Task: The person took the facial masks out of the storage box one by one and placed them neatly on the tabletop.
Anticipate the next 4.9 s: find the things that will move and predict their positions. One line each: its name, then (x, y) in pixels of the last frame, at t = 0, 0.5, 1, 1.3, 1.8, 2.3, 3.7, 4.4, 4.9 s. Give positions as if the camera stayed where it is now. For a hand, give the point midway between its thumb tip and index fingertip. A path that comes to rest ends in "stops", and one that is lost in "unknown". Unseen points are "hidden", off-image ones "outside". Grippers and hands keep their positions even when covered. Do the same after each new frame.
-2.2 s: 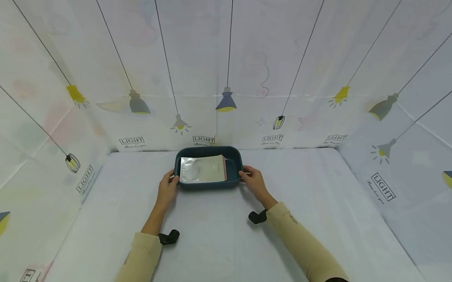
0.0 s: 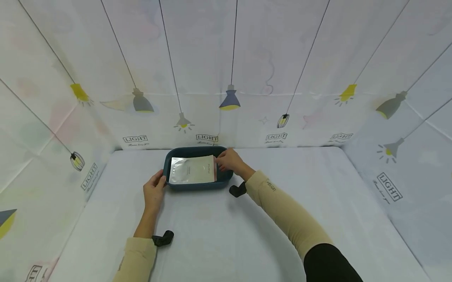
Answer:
beige and silver facial mask packet: (192, 170) (192, 170) (191, 170) (190, 169) (191, 167) (205, 157) (259, 150) (257, 159) (255, 162)
right hand: (222, 161) (218, 170) (217, 170) (216, 166) (214, 162) (230, 153) (281, 150) (278, 158) (278, 162)

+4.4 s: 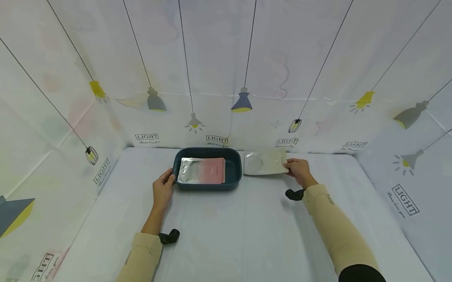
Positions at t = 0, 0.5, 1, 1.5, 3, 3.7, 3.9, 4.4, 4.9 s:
pink and silver facial mask packet: (201, 171) (201, 171) (201, 171) (201, 171) (201, 170) (203, 168) (204, 166) (211, 160) (226, 152)
right hand: (288, 162) (287, 166) (288, 164) (264, 152) (224, 171) (224, 166) (226, 163) (234, 155) (253, 148)

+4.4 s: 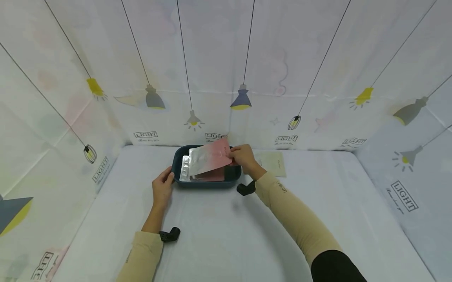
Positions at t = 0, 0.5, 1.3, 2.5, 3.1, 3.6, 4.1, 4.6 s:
pink and silver facial mask packet: (210, 157) (228, 149) (263, 143) (296, 157) (306, 164) (308, 167) (307, 170) hidden
right hand: (233, 153) (252, 146) (287, 142) (320, 157) (329, 165) (331, 169) (334, 172) unknown

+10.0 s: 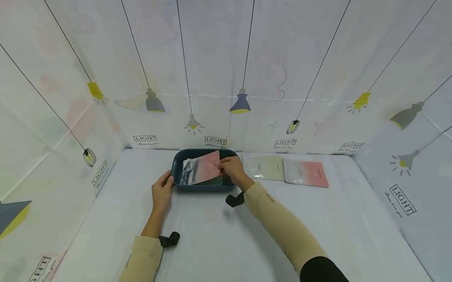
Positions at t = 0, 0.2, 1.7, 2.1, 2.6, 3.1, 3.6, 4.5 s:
pink and silver facial mask packet: (201, 168) (201, 168) (237, 169) (254, 174) (267, 179) (267, 189) (266, 194) (269, 193)
right hand: (223, 164) (225, 164) (264, 166) (280, 172) (293, 177) (292, 186) (290, 192) (290, 184)

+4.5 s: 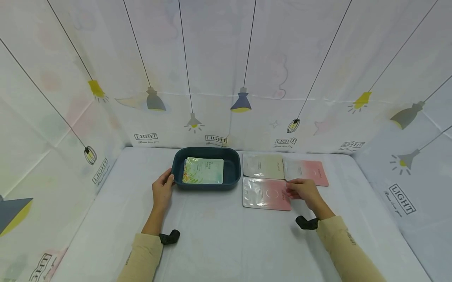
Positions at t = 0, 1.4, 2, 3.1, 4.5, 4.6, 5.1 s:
right hand: (291, 183) (244, 158) (226, 166) (221, 168) (225, 164) (226, 163) (230, 161)

